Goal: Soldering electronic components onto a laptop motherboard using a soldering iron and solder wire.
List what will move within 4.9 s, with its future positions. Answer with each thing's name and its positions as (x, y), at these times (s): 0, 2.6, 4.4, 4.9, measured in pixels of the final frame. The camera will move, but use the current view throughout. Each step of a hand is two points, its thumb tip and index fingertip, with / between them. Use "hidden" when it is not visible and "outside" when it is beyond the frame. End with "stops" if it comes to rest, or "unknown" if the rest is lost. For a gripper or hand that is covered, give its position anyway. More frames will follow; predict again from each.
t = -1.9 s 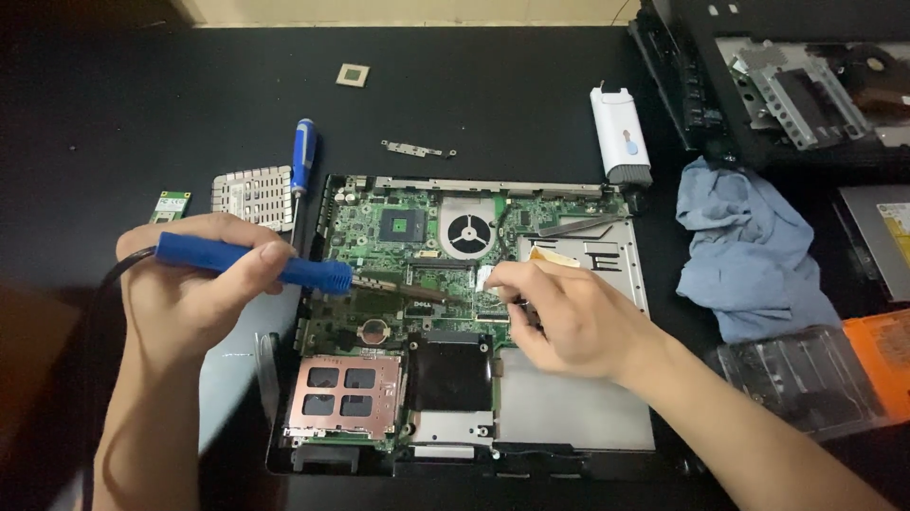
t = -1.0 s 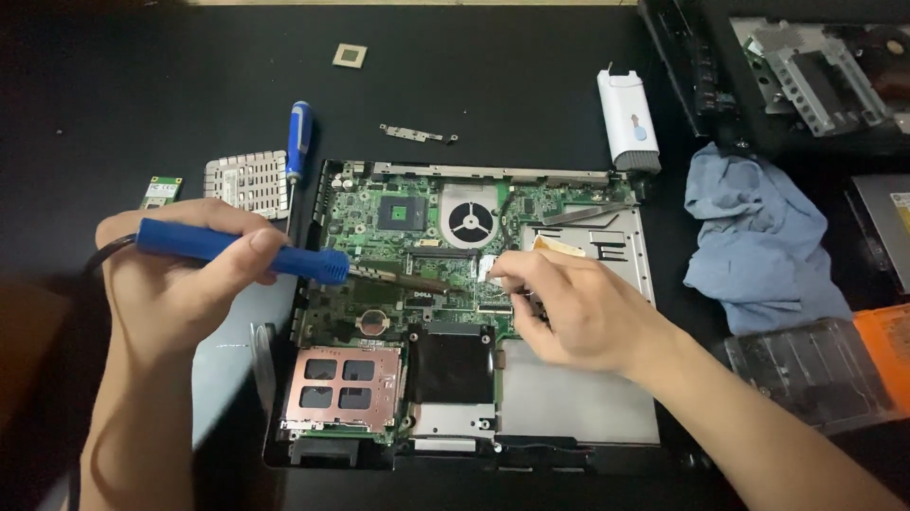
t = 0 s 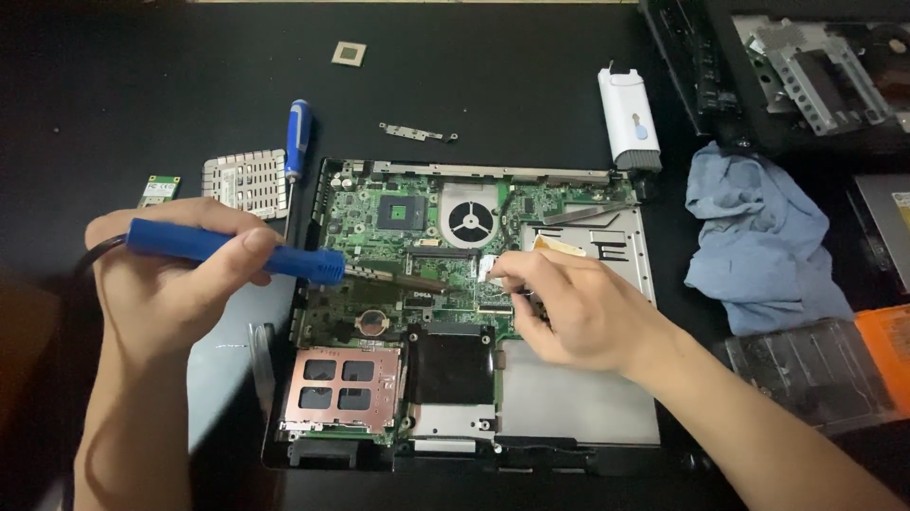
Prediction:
blue-handled soldering iron: (296, 263) (213, 203) (211, 216) (234, 216)
thin solder wire: (488, 280) hidden hidden (480, 223)
left hand: (272, 225)/(276, 241) (169, 175)/(177, 187) (169, 188)/(181, 201) (187, 185)/(198, 194)
right hand: (521, 292)/(501, 274) outside/(5, 44) unknown

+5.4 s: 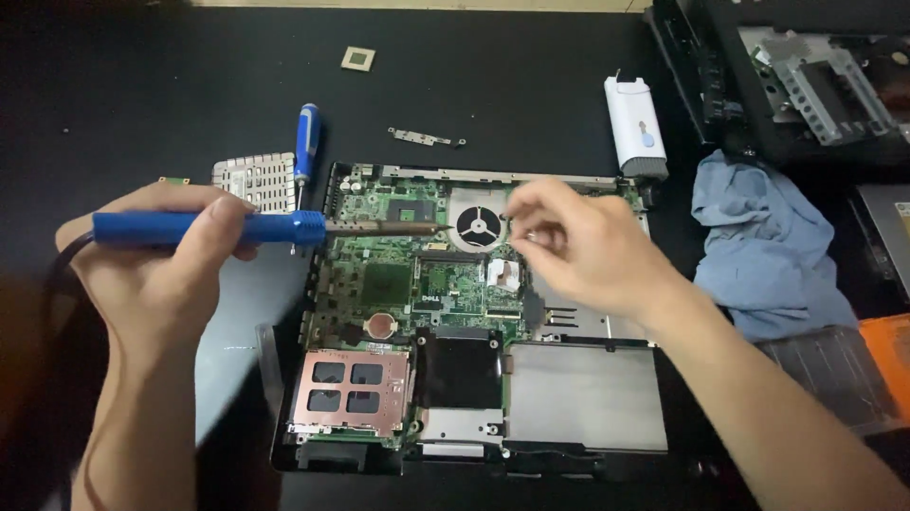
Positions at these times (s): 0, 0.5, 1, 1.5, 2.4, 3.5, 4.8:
blue-handled soldering iron: (273, 229) (289, 243) (321, 270) (354, 276) stops
thin solder wire: (509, 236) (520, 283) (526, 302) stops
left hand: (236, 193)/(239, 205) (258, 207)/(262, 222) (295, 229)/(297, 249) (334, 245)/(333, 262) stops
right hand: (517, 250)/(509, 220) (531, 285)/(530, 284) (549, 299)/(542, 301) (548, 303)/(535, 298) stops

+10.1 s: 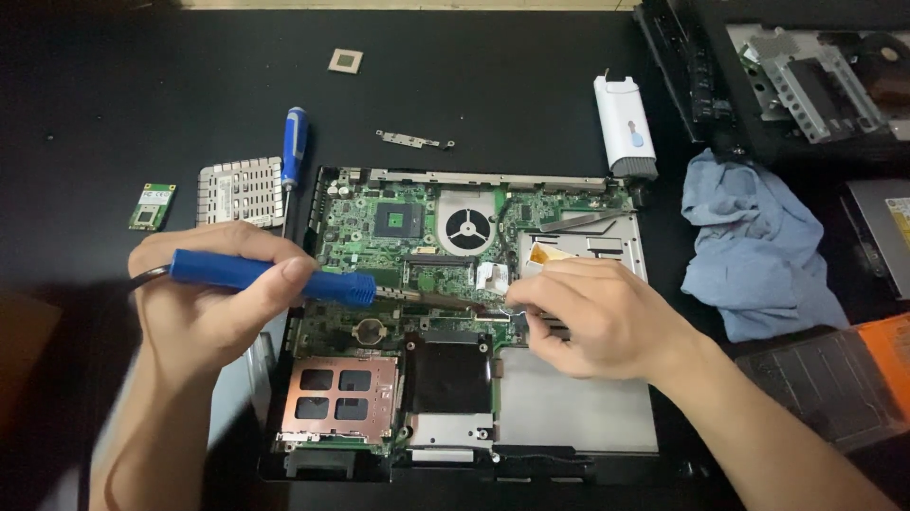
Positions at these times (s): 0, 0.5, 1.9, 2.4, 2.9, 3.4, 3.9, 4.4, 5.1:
blue-handled soldering iron: (331, 285) (332, 287) (331, 286) (329, 286) (331, 286) (323, 284) (298, 276) (255, 271) (213, 297)
thin solder wire: (506, 307) (507, 307) (507, 307) (507, 307) (508, 306) (514, 303) (529, 299) (556, 314) (577, 340)
left hand: (309, 256)/(308, 272) (310, 257)/(310, 270) (309, 255)/(309, 271) (309, 255)/(310, 272) (310, 256)/(309, 272) (299, 253)/(300, 268) (269, 241)/(279, 258) (218, 236)/(231, 244) (134, 261)/(170, 264)
right hand: (531, 307)/(516, 300) (532, 307)/(516, 301) (532, 307)/(518, 300) (532, 307)/(517, 300) (533, 308)/(518, 301) (534, 305)/(524, 301) (546, 297)/(539, 287) (562, 311)/(589, 266) (589, 323)/(644, 276)

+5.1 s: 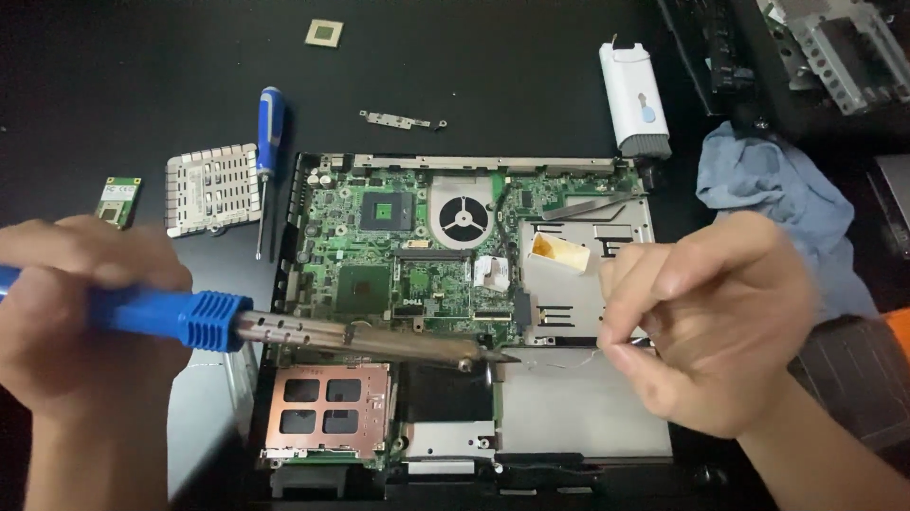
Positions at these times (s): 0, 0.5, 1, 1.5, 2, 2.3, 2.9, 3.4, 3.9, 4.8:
blue-handled soldering iron: (164, 315) (166, 334) (168, 354) (166, 353) (166, 350) (158, 347) (160, 342) (162, 339) (273, 295) (310, 299)
thin solder wire: (587, 358) (611, 381) (619, 402) (621, 401) (616, 394) (614, 391) (612, 376) (611, 372) (531, 313) (515, 295)
left hand: (57, 280)/(108, 280) (46, 298)/(106, 299) (50, 318)/(108, 316) (53, 326)/(107, 317) (56, 321)/(113, 314) (53, 308)/(107, 312) (66, 292)/(102, 304) (64, 305)/(110, 306) (229, 262)/(243, 277) (282, 265)/(274, 281)
right hand: (601, 334)/(670, 286) (627, 360)/(701, 309) (626, 376)/(680, 406) (631, 387)/(656, 399) (618, 375)/(699, 404) (628, 376)/(708, 382) (625, 373)/(686, 323) (623, 361)/(686, 310) (560, 296)/(554, 299) (548, 297)/(532, 286)

